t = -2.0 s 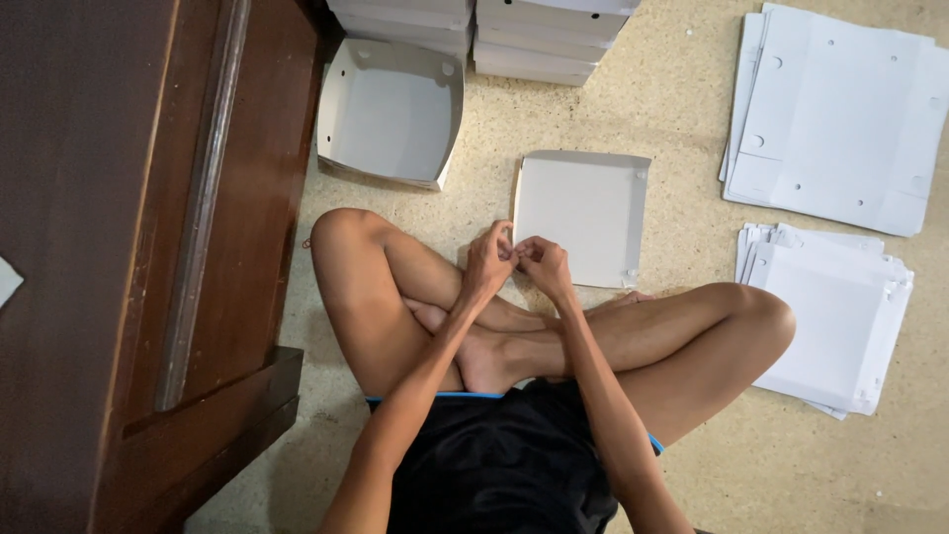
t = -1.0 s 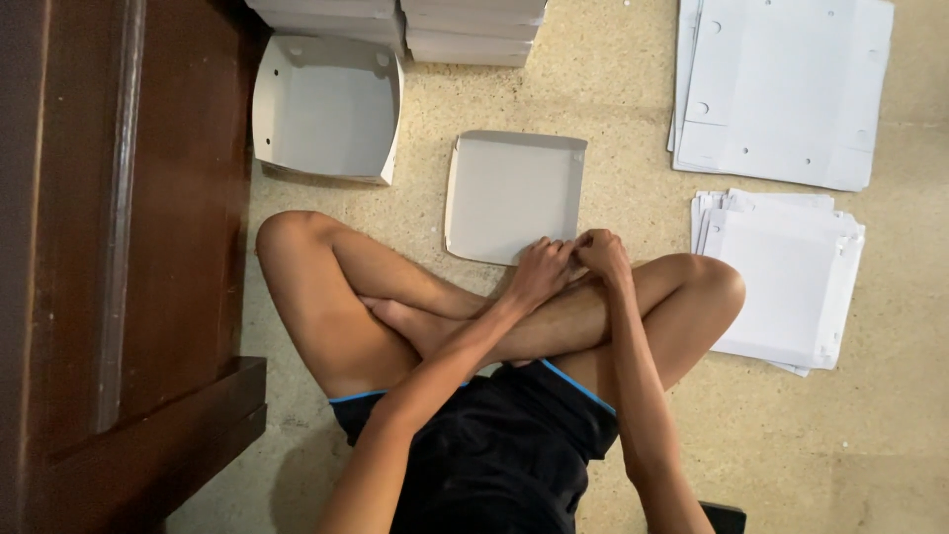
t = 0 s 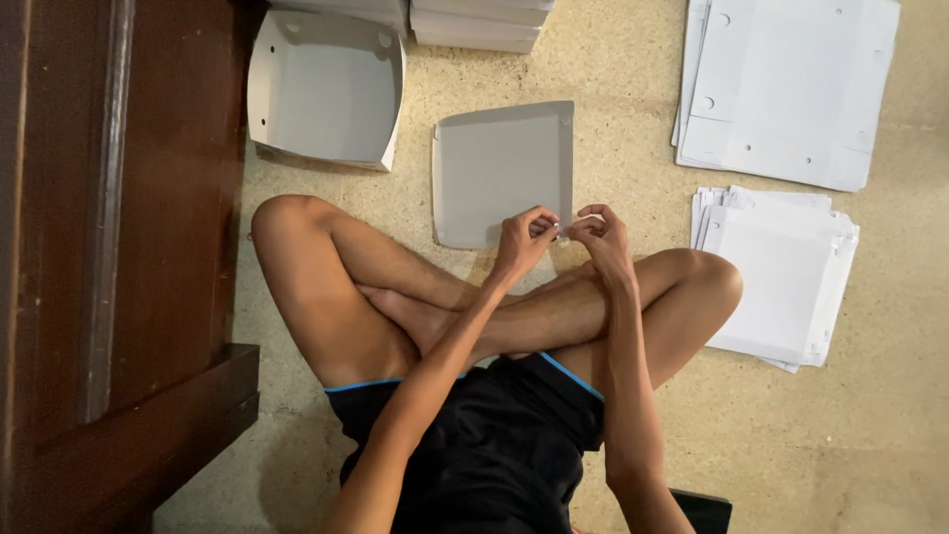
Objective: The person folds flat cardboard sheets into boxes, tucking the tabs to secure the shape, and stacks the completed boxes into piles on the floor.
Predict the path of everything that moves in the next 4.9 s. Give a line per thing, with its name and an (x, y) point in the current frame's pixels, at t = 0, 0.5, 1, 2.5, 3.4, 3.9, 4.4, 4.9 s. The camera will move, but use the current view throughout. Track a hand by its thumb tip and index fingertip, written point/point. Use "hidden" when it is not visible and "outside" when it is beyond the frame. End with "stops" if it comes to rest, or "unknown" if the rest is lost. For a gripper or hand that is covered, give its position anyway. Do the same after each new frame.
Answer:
shallow white cardboard box lid: (503, 175) (498, 173) (494, 175) (486, 185) (481, 183) (481, 185) stops
left hand: (557, 227)/(559, 223) (552, 223)/(557, 222) (545, 230)/(551, 220) (534, 241)/(537, 235) (525, 239)/(530, 238) (526, 242)/(528, 238) (522, 206)/(518, 186) (554, 138)/(550, 136)
right hand: (568, 233)/(578, 215) (564, 235)/(571, 214) (559, 238)/(565, 217) (548, 242)/(551, 232) (538, 247)/(547, 237) (533, 245)/(533, 238) (529, 248)/(539, 238) (531, 252)/(542, 229)

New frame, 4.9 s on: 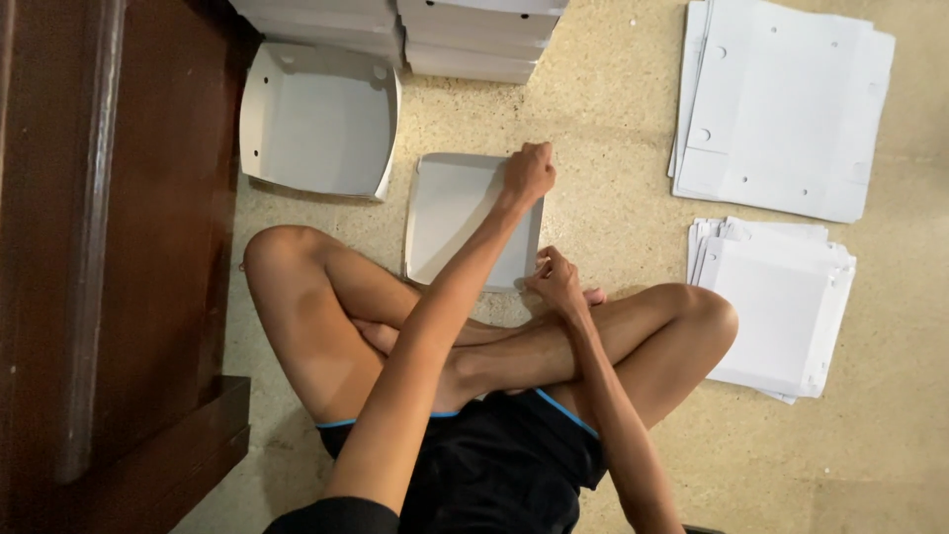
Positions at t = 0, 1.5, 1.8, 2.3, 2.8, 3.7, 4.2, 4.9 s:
shallow white cardboard box lid: (474, 221) (474, 235) (476, 235) (475, 235) (486, 218) (332, 300) (293, 287) (450, 194)
deep cardboard box base: (320, 122) (320, 122) (320, 122) (320, 122) (320, 122) (320, 122) (410, 166) (431, 216)
left hand: (550, 168)/(546, 165) (546, 199)/(546, 192) (550, 207)/(549, 201) (548, 207)/(553, 197) (568, 203)/(570, 192) (267, 350)/(222, 330) (185, 266)/(191, 260) (367, 225)/(357, 218)
right hand: (526, 283)/(538, 260) (549, 205)/(543, 204) (554, 208)/(550, 205) (552, 209)/(550, 197) (561, 224)/(568, 188) (426, 198)/(407, 164) (456, 229)/(455, 215) (534, 285)/(528, 267)

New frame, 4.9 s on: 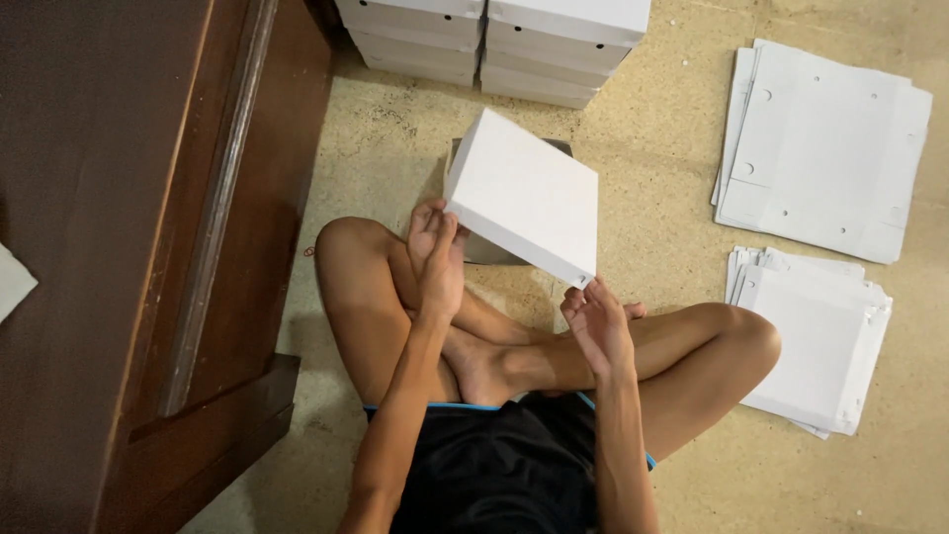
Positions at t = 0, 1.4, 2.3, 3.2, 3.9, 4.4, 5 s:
left hand: (451, 214)/(441, 208) (451, 245)/(445, 245) (459, 255)/(449, 250) (468, 249)/(449, 233) (465, 250)/(447, 221) (470, 273)/(458, 230) (467, 260)/(455, 230)
right hand: (590, 286)/(585, 270) (578, 241)/(582, 235) (565, 248)/(579, 246) (571, 246)/(584, 241) stops

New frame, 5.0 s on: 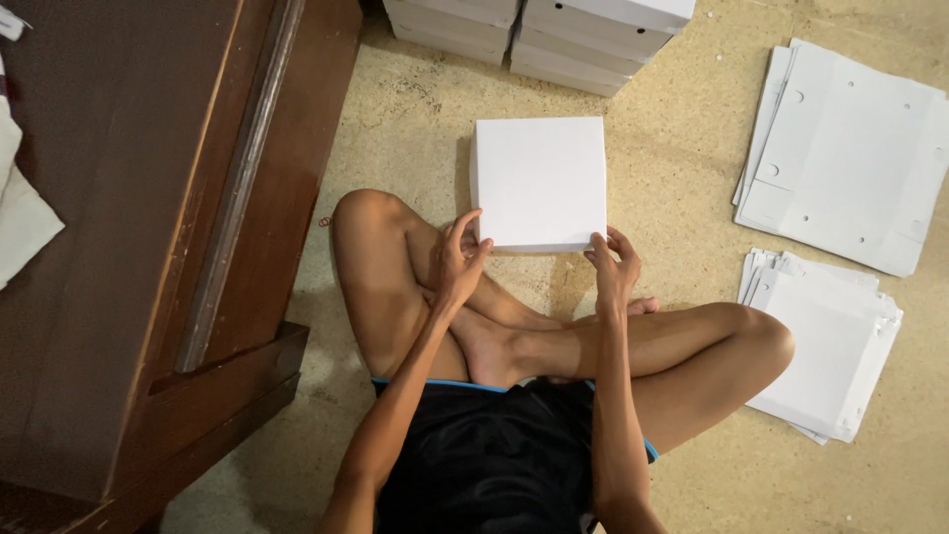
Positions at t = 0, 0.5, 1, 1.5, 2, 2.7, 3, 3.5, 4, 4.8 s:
shallow white cardboard box lid: (541, 182) (542, 176) (563, 209) (567, 224) (562, 227) (568, 215) (578, 219) (568, 222) (571, 217) (712, 84)
deep cardboard box base: (537, 199) (539, 193) (556, 222) (561, 236) (558, 239) (565, 228) (574, 232) (566, 235) (569, 230) (703, 102)
left hand: (488, 240)/(479, 208) (495, 239)/(478, 196) (515, 192)/(488, 163) (512, 211)/(505, 191) (551, 166)/(551, 145) (518, 224)/(494, 215) (560, 197)/(532, 153) (527, 195)/(518, 168) (525, 192)/(522, 166) (583, 226)/(566, 196)
right hand: (596, 234)/(606, 228) (600, 229)/(611, 208) (643, 220)/(637, 197) (616, 195)/(625, 183) (623, 193)/(623, 182) (610, 219)/(646, 182) (610, 215)/(660, 194) (610, 228)/(647, 206) (596, 237)/(638, 219) (744, 105)/(779, 103)

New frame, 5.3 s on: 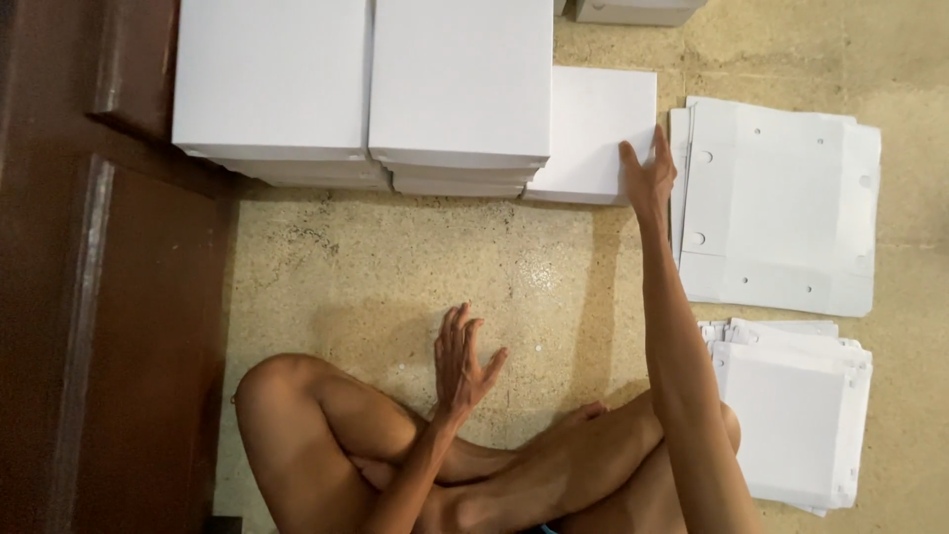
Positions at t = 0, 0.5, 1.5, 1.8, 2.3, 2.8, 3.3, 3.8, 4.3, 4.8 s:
large die-cut cardboard sheet: (780, 206) (780, 206) (780, 206) (780, 206) (783, 203) (857, 210) (911, 198) (491, 356) (501, 349) (490, 323)
left hand: (509, 350)/(482, 324) (512, 352)/(485, 324) (528, 339)/(495, 313) (689, 323)/(687, 269) (742, 311)/(743, 267) (900, 297)/outside (548, 394)/(513, 322) (397, 427)/(351, 394) (403, 435)/(396, 413) (410, 368)/(393, 363)
right hand: (624, 144)/(659, 128) (685, 187)/(688, 180) (709, 177)/(715, 157) (789, 263)/(824, 249) (772, 313)/(843, 263) outside outside (569, 396)/(594, 367) (575, 477)/(595, 384) (546, 451)/(541, 419)

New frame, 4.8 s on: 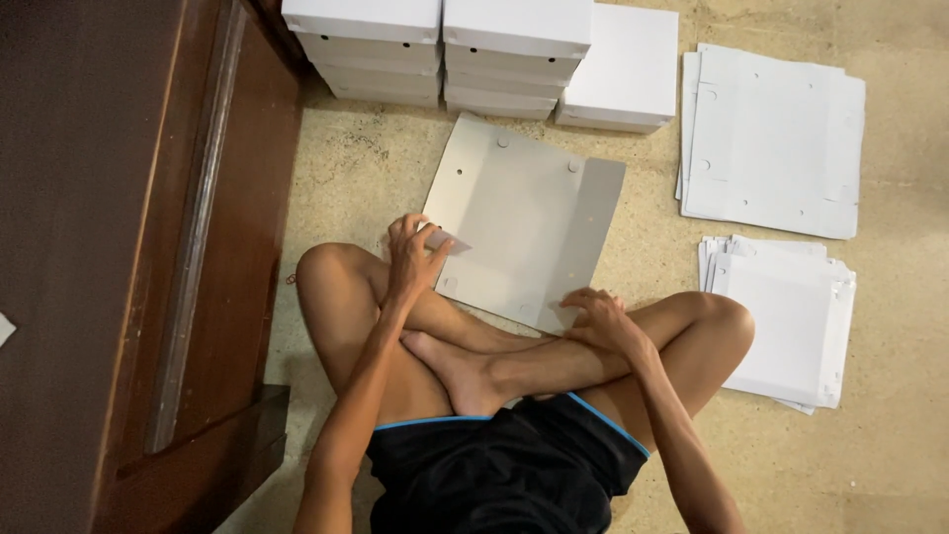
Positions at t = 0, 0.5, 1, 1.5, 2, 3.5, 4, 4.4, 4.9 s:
large die-cut cardboard sheet: (519, 223) (522, 217) (529, 213) (527, 208) (530, 212) (546, 233) (552, 238) stops
left hand: (451, 244)/(436, 241) (462, 255)/(431, 205) (463, 257)/(454, 238) (461, 264)/(445, 244) (457, 268)/(452, 219) (488, 224)/(475, 192) (490, 221)/(477, 196) (461, 222)/(444, 207) (480, 214)/(467, 204)
right hand: (566, 334)/(561, 308) (584, 313)/(570, 298) (596, 305)/(575, 295) (594, 302)/(577, 288) (574, 286)/(574, 273) (494, 267)/(498, 264) (486, 222)/(491, 203) (493, 220)/(493, 200) (493, 228)/(491, 204)

